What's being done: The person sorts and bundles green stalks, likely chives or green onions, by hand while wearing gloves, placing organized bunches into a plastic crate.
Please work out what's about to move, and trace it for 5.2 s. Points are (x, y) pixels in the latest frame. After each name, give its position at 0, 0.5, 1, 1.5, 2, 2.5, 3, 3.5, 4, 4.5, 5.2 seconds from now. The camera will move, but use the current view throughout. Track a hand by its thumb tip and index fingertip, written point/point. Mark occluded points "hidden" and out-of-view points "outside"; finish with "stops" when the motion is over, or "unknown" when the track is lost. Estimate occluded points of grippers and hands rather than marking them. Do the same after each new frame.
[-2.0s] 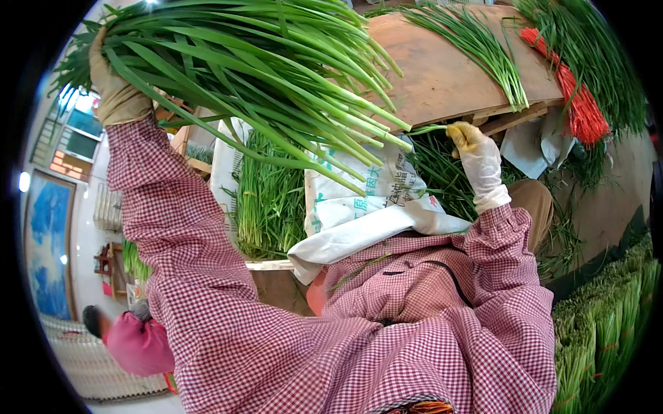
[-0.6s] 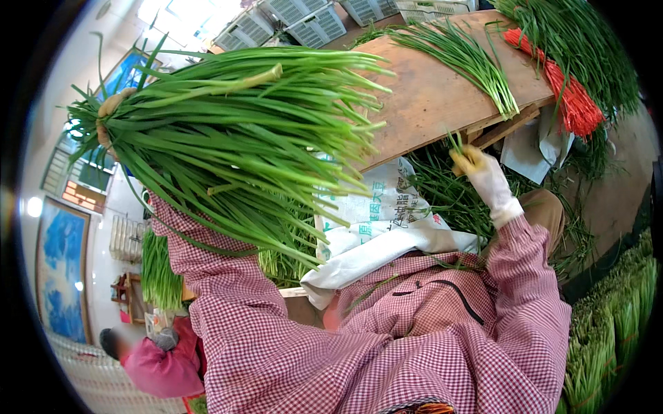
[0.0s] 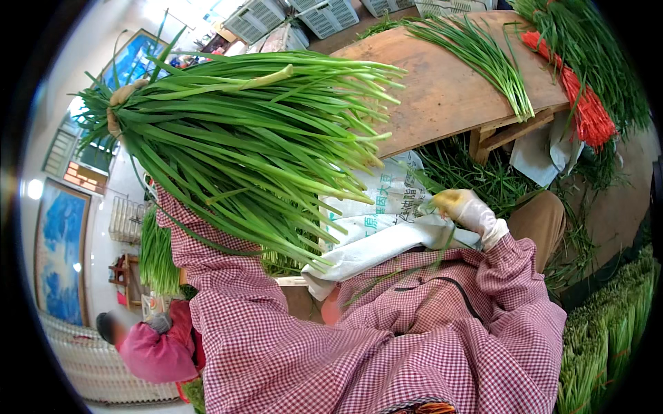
large bunch of green chives: (249, 129) (257, 118) (244, 131) (254, 124) (265, 131) (273, 129) (264, 140) (252, 137) (384, 92) (392, 95) (366, 93)
left hand: (108, 121)/(112, 112) (111, 89)/(117, 81) (104, 107)/(109, 98) (126, 84)/(137, 68) (149, 80)/(162, 47) (146, 69)/(157, 46) (128, 93)/(133, 82) (104, 97)/(114, 74) (305, 30)/(311, 34) (323, 65)/(327, 69) (330, 132)/(319, 117)
right hand: (434, 198)/(433, 205) (392, 119)/(383, 130) (452, 215)/(457, 216) (362, 122)/(365, 121) (370, 159)/(372, 163) (384, 142)/(377, 147) (450, 160)/(444, 171) (455, 66)/(432, 53) (513, 87)/(451, 95) (432, 90)/(452, 76) (432, 100)/(439, 87)

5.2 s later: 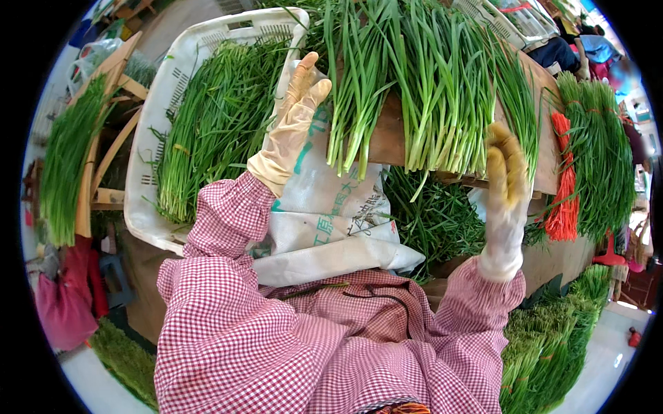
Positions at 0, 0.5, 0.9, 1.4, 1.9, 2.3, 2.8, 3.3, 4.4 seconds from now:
left hand: (326, 90)/(315, 58) (329, 154)/(337, 145) (344, 143)/(370, 158) (396, 164)/(407, 182) (363, 95)/(382, 67) (380, 113)/(401, 87) (382, 109)/(406, 82) (381, 112)/(407, 85) (364, 111)/(392, 113)
right hand: (492, 155)/(493, 133) (368, 161)/(357, 172) (416, 164)/(399, 169) (432, 165)/(416, 176) (366, 163)/(372, 143) (358, 152)/(364, 146) (389, 148)/(393, 131) (362, 295)/(356, 284) (439, 158)/(438, 147)

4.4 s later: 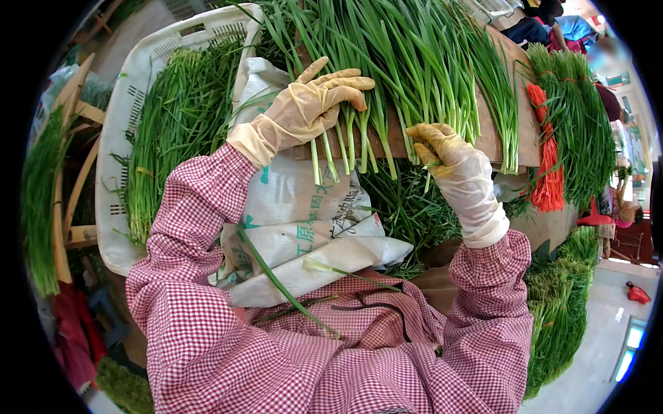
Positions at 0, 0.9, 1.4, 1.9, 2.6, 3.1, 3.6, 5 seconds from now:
left hand: (325, 103)/(356, 102) (356, 92)/(389, 62) (378, 101)/(401, 70) (356, 102)/(392, 70) (367, 92)/(419, 74) (358, 87)/(390, 38) (364, 82)/(372, 28) (374, 98)/(404, 68)
right hand: (413, 144)/(411, 132) (413, 128)/(407, 115) (398, 129)/(395, 116) (379, 234)/(379, 206) (350, 321)/(339, 307) (396, 115)/(409, 111) (389, 102)/(403, 103) (402, 132)/(396, 115)

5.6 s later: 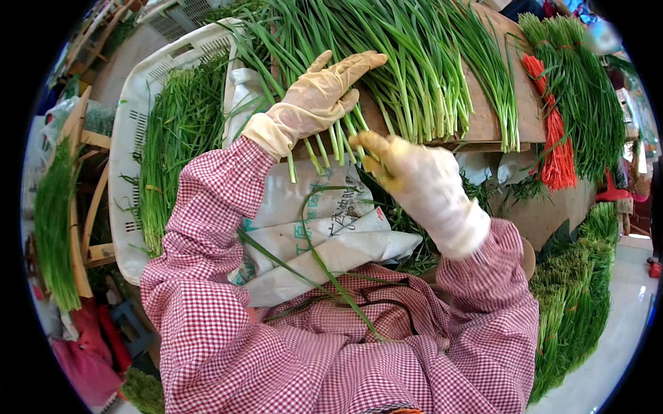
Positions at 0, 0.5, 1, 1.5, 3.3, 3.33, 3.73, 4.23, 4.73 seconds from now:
left hand: (351, 94)/(381, 61) (342, 93)/(380, 54) (344, 95)/(380, 60) (348, 97)/(375, 50) (354, 82)/(399, 72) (355, 82)/(397, 74) (381, 78)/(410, 56) (354, 84)/(388, 64) (372, 90)/(391, 67)
right hand: (367, 172)/(362, 154) (373, 123)/(362, 102) (374, 126)/(370, 117) (362, 328)/(357, 311) (424, 119)/(440, 92) (423, 118)/(440, 91) (398, 148)/(402, 115) (405, 131)/(403, 107) (395, 118)/(391, 107)

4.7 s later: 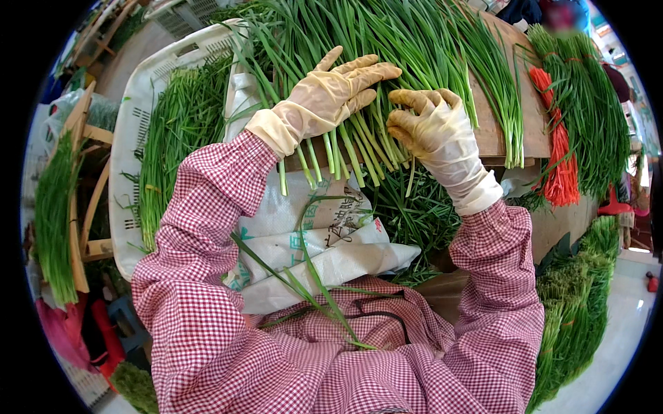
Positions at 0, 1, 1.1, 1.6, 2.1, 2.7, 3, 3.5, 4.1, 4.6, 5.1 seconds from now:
left hand: (374, 98)/(396, 75) (359, 95)/(393, 96) (358, 101)/(392, 98) (378, 98)/(400, 72) (386, 113)/(399, 69) (343, 108)/(384, 74) (365, 103)/(398, 67) (403, 102)/(422, 79) (380, 97)/(415, 88) (343, 98)/(390, 96) (367, 107)/(369, 99)
right hand: (397, 128)/(394, 117) (376, 250)/(374, 234) (405, 168)/(402, 153) (392, 124)/(391, 118) (334, 338)/(330, 329) (389, 196)/(384, 171) (425, 134)/(428, 115) (422, 143)/(424, 134) (417, 167)/(411, 150) (420, 143)/(407, 128) (423, 147)/(415, 131)

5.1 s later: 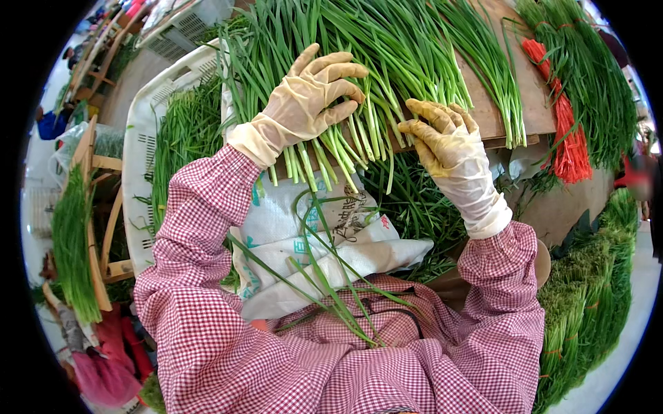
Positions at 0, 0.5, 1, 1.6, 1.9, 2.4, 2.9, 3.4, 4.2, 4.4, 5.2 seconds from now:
single chive stalk: (392, 160) (395, 146) (449, 297) hidden hidden hidden hidden hidden hidden hidden hidden
left hand: (355, 106)/(356, 96) (348, 101)/(369, 69) (424, 310)/(446, 294) (289, 41)/(326, 6) (371, 87)/(397, 60) (364, 83)/(391, 55) (389, 87)/(424, 64) (379, 96)/(407, 62) (382, 96)/(404, 84) (376, 94)/(390, 88) (367, 92)/(405, 94)
right hand: (417, 138)/(407, 123) (393, 183)/(392, 197) (513, 351)/(513, 339) (364, 177)/(388, 179) (374, 114)/(393, 115) (432, 319)/(440, 313) (453, 126)/(463, 102) (512, 103)/(509, 106) (423, 116)/(428, 91) (436, 123)/(437, 97) (438, 123)/(439, 96)

